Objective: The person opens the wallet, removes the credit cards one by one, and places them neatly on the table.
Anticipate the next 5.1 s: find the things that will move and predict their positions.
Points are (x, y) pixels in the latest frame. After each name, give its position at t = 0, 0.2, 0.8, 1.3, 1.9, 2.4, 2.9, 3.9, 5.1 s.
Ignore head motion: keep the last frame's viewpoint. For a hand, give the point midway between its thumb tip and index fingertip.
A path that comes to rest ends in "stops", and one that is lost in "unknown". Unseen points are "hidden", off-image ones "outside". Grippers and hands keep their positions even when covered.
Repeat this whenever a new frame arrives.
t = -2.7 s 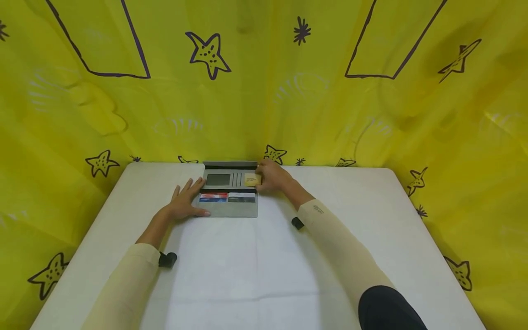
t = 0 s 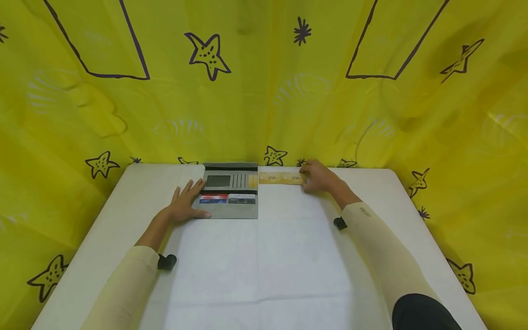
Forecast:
right hand: (306, 180) (303, 179) (301, 178) (301, 178) (299, 175) (282, 178) (267, 178) (254, 181) (256, 182)

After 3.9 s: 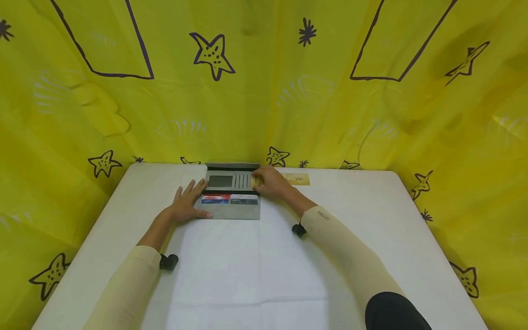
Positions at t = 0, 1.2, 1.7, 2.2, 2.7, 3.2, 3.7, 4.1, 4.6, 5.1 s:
gold card: (255, 182) (255, 182) (255, 182) (255, 182) (255, 182) (258, 182) (261, 183) (264, 182) (274, 180) (287, 179)
right hand: (256, 181) (258, 182) (259, 182) (259, 183) (260, 184) (265, 184) (272, 183) (277, 183) (287, 181) (300, 180)

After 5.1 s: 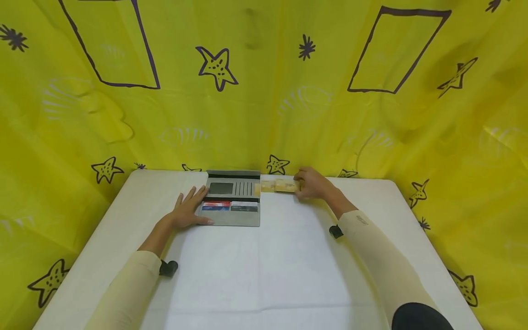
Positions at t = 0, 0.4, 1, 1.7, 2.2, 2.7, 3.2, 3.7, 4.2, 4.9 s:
gold card: (287, 186) (296, 186) (307, 187) (316, 187) (319, 187) stops
right hand: (300, 187) (309, 188) (320, 188) (329, 189) (325, 187) (326, 187) (328, 187) (329, 186) (329, 187) (313, 179)

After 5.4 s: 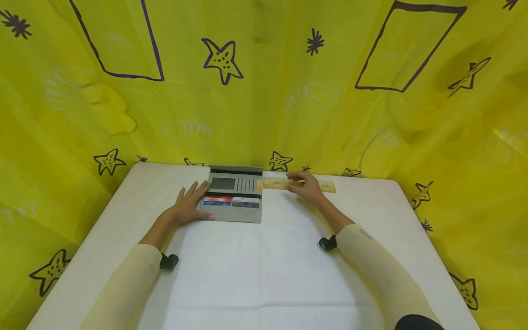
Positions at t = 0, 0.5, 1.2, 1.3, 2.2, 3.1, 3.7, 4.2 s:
right hand: (291, 182) (273, 185) (264, 187) (264, 187) (266, 187) (267, 186) (271, 186) (278, 185)

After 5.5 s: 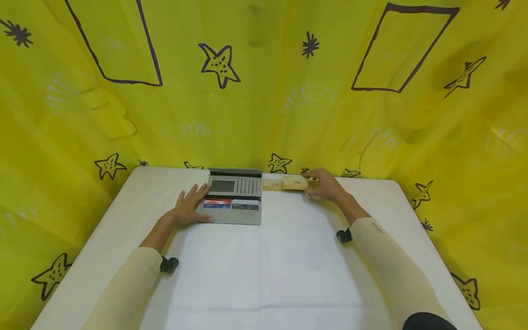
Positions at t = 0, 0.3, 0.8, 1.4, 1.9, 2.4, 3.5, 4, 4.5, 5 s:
gold card: (295, 183) (302, 182) (316, 180) (331, 183) (340, 185) (344, 186) stops
right hand: (308, 184) (315, 183) (330, 183) (347, 184) (354, 185) stops

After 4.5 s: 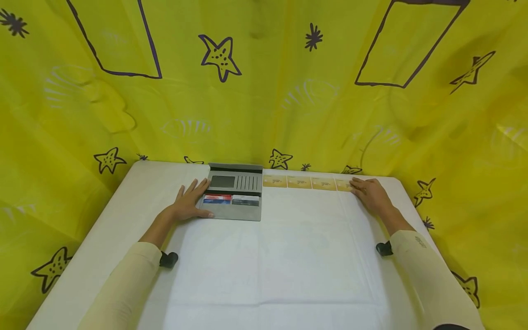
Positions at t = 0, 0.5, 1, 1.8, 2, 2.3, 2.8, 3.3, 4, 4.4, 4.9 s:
right hand: (357, 186) (356, 185) (357, 183) (335, 184) (332, 185) (327, 186) (314, 191) (299, 193) (280, 196) (273, 198) (260, 203)

